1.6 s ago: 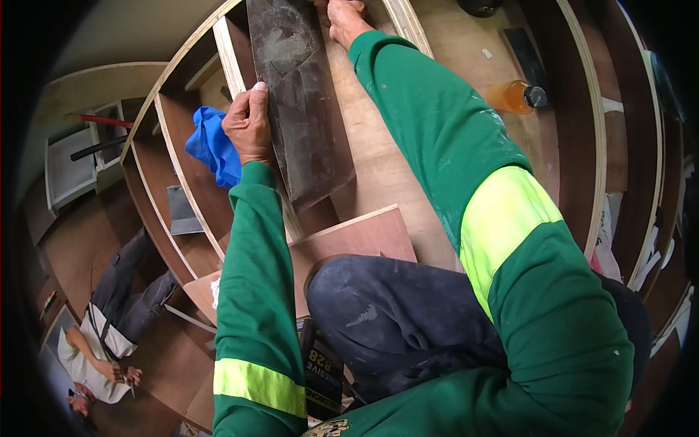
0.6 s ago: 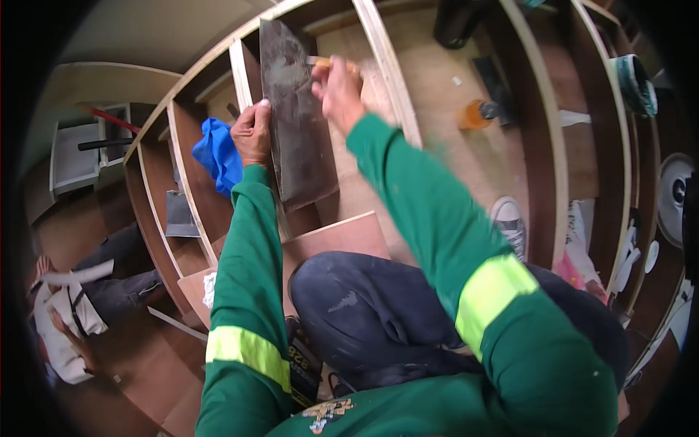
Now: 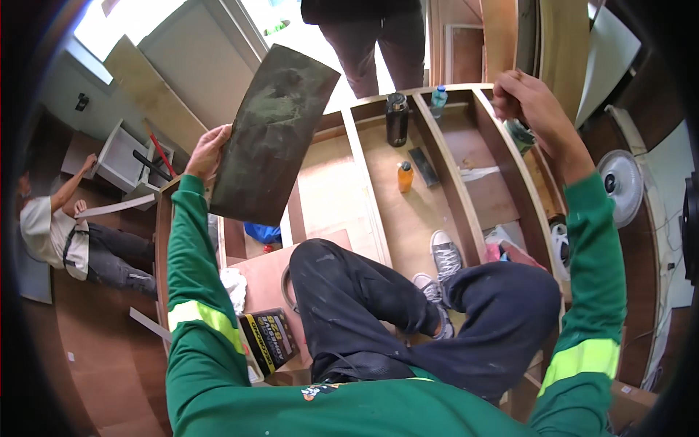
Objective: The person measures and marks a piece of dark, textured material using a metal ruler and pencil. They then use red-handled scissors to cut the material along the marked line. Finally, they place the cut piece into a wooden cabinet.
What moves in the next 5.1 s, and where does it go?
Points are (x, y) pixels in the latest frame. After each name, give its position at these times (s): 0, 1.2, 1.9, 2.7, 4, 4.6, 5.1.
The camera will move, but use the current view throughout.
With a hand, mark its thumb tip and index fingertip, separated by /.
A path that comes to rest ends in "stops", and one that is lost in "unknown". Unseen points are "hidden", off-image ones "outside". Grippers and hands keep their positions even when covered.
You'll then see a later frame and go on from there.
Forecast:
dark textured laminate sheet: (271, 133) (333, 211) (368, 282) stops
metal try square ruler: hidden hidden outside outside outside (342, 370) (412, 315)
left hand: (227, 129)/(241, 129) (274, 148)/(288, 153) (307, 210)/(326, 200) outside outside (321, 351)/(323, 333) (425, 335)/(418, 305)
right hand: (498, 77)/(492, 92) (473, 184)/(458, 192) (515, 167)/(494, 177) (442, 87)/(456, 78) unknown

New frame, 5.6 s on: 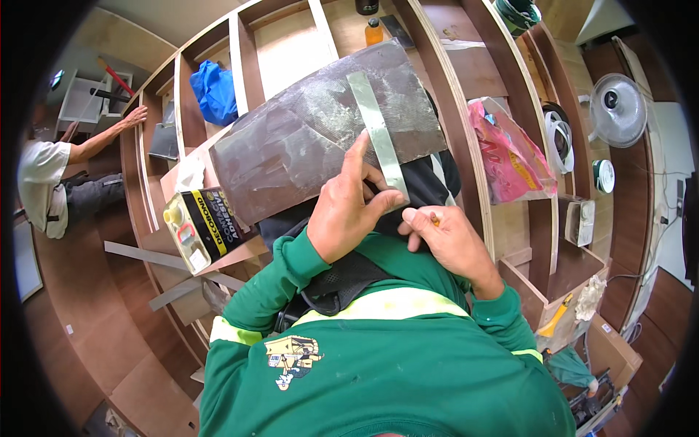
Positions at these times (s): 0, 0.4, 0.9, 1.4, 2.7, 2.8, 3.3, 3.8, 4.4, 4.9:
dark textured laminate sheet: (324, 129) (324, 129) (324, 129) (324, 129) (315, 138) (315, 138) (305, 132) (298, 132) stops
yellow pencil: (435, 220) (485, 197) (458, 191) (451, 188) (419, 207) (419, 204) (444, 194) (518, 194) (512, 182) (516, 178)
metal try square ruler: (380, 144) (379, 125) (412, 129) (406, 120) (375, 138) (375, 132) (397, 108) (497, 99) (474, 89) (480, 94)
left hand: (395, 198)/(364, 134) (394, 177)/(363, 117) (387, 212)/(371, 147) (378, 207)/(377, 146) (351, 221)/(361, 179) (362, 221)/(367, 181) (317, 187)/(355, 160) (309, 177)/(347, 170) (301, 172)/(343, 166) (317, 164)/(352, 167)
right hand: (410, 214)/(408, 234) (457, 183)/(450, 191) (422, 181)/(417, 181) (418, 174)/(415, 172) (387, 197)/(391, 194) (386, 193)/(390, 189) (410, 180)/(415, 175) (491, 173)/(492, 170) (480, 163)/(480, 156) (487, 161)/(487, 157)

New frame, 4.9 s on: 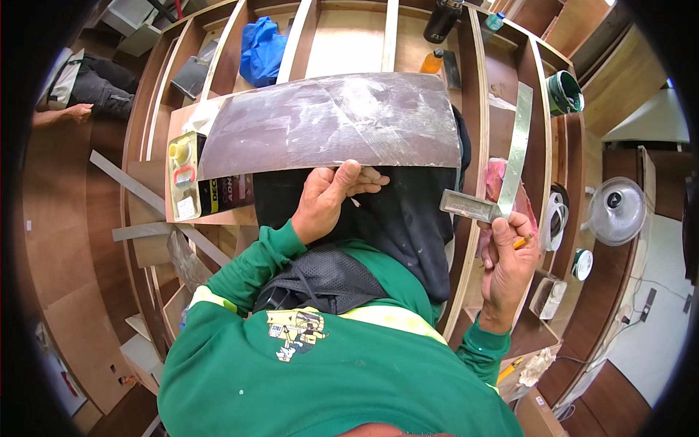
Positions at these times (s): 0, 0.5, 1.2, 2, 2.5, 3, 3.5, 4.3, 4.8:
dark textured laminate sheet: (333, 122) (328, 116) (339, 118) (343, 120) (341, 119) (334, 115) (326, 110) (337, 99) (350, 100)
yellow pencil: (520, 243) (516, 229) (482, 217) (508, 223) (520, 226) (523, 233) (508, 231) (460, 220) (456, 220)
metal try square ruler: (517, 161) (504, 153) (455, 137) (486, 147) (504, 151) (509, 158) (493, 154) (445, 147) (442, 141)
left hand: (351, 162)/(377, 178) (355, 168)/(375, 173) (337, 168)/(362, 177) (329, 163)/(356, 175) (329, 153)/(357, 170) (353, 155)/(374, 170) (362, 161)/(379, 168) (337, 153)/(374, 159) (370, 260)/(368, 218)
right hand: (502, 219)/(501, 216) (496, 210)/(496, 208) (455, 201)/(459, 199) (484, 203)/(483, 204) (500, 207)/(501, 204) (502, 213)/(501, 212) (486, 211)/(488, 211) (442, 200)/(435, 197) (437, 200)/(432, 196)

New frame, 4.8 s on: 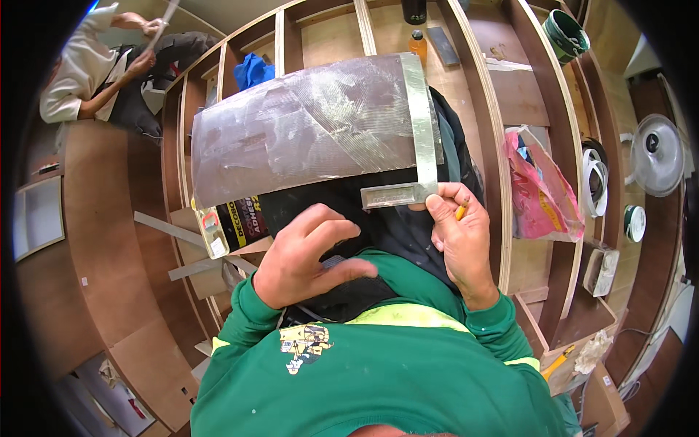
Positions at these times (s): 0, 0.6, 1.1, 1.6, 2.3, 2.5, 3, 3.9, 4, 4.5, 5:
dark textured laminate sheet: (315, 122) (315, 122) (314, 127) (313, 119) (315, 114) (314, 114) (311, 112) (305, 113) stops
yellow pencil: (460, 212) (484, 175) (471, 156) (469, 155) (468, 158) (469, 158) (506, 186) (438, 180) (436, 181) (436, 191) (437, 185)
metal try square ruler: (423, 131) (369, 133) (377, 126) (389, 126) (390, 124) (390, 124) (393, 123) stops
left hand: (369, 271)/(357, 232) (356, 214)/(360, 186) (367, 198)/(369, 173) (371, 194)/(376, 170) (370, 194)/(374, 167) (369, 193)/(375, 168) (372, 194)/(378, 168) stops
right hand: (432, 196)/(428, 192) (457, 159)/(452, 163) (437, 152)/(437, 151) (434, 154)/(433, 152) (435, 156)/(433, 155) (435, 155)/(434, 155) (528, 136)/(494, 144) (426, 176)/(429, 164) (424, 177)/(427, 164) (423, 184)/(426, 171) (425, 177)/(427, 167)

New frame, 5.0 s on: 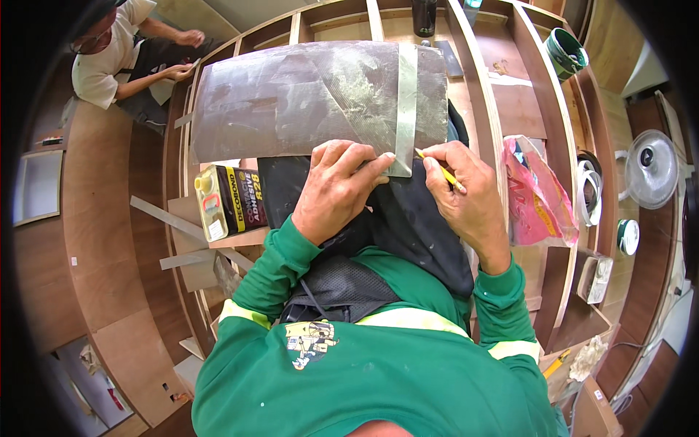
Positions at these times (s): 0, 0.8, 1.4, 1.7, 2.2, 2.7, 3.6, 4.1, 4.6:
dark textured laminate sheet: (321, 101) (323, 98) (326, 101) (326, 98) (331, 139) stops
yellow pencil: (442, 173) (444, 179) (461, 172) (469, 169) (481, 164) (508, 198) (507, 229) (453, 254) (428, 244)
metal try square ruler: (406, 116) (408, 117) (406, 128) (398, 127) (267, 182) (253, 179) (504, 120) (410, 175) (374, 181)
left hand: (379, 182)/(390, 159) (379, 181)/(391, 156) (378, 189)/(381, 161) (376, 196)/(375, 167) (299, 243)/(275, 215) (318, 226)/(288, 196) (297, 205)/(319, 204) (354, 200)/(373, 201) (350, 198)/(370, 199)
right hand: (431, 165)/(434, 156) (430, 169)/(433, 164) (470, 83)/(456, 92) (448, 54)/(437, 64) (456, 150)/(454, 154) (482, 152)/(484, 141) (475, 214)/(471, 197) (416, 249)/(422, 229) (395, 243)/(397, 226)

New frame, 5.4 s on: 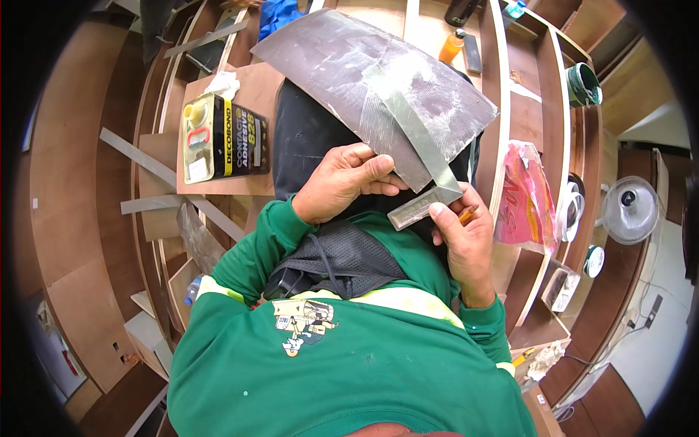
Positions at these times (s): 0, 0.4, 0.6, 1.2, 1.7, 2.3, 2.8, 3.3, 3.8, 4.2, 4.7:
dark textured laminate sheet: (377, 93) (386, 87) (389, 84) (392, 75) (386, 73) (389, 71) (389, 72) (389, 72) (386, 68) (383, 65) (381, 63)
yellow pencil: (467, 214) (496, 206) (522, 208) (490, 191) (483, 181) (481, 179) (480, 177) (517, 200) (475, 174) (461, 169) (449, 162)
metal try square ruler: (421, 140) (452, 140) (500, 135) (437, 133) (425, 134) (423, 128) (424, 128) (426, 129) (427, 126) (423, 124) (420, 120)
left hand: (388, 158)/(402, 162) (412, 159)/(422, 166) (418, 157)/(425, 166) (418, 154)/(426, 165) (417, 148)/(426, 162) (403, 120)/(432, 141) (421, 128)/(432, 144) stops
right hand: (435, 204)/(436, 188) (476, 199)/(476, 184) (503, 197)/(506, 181) (467, 186)/(467, 173) (460, 179)/(457, 166) (456, 175)/(453, 164) (455, 174)/(453, 163) (519, 171)/(505, 167) (466, 172)/(468, 159) (450, 162)/(452, 150) (443, 156)/(445, 144)

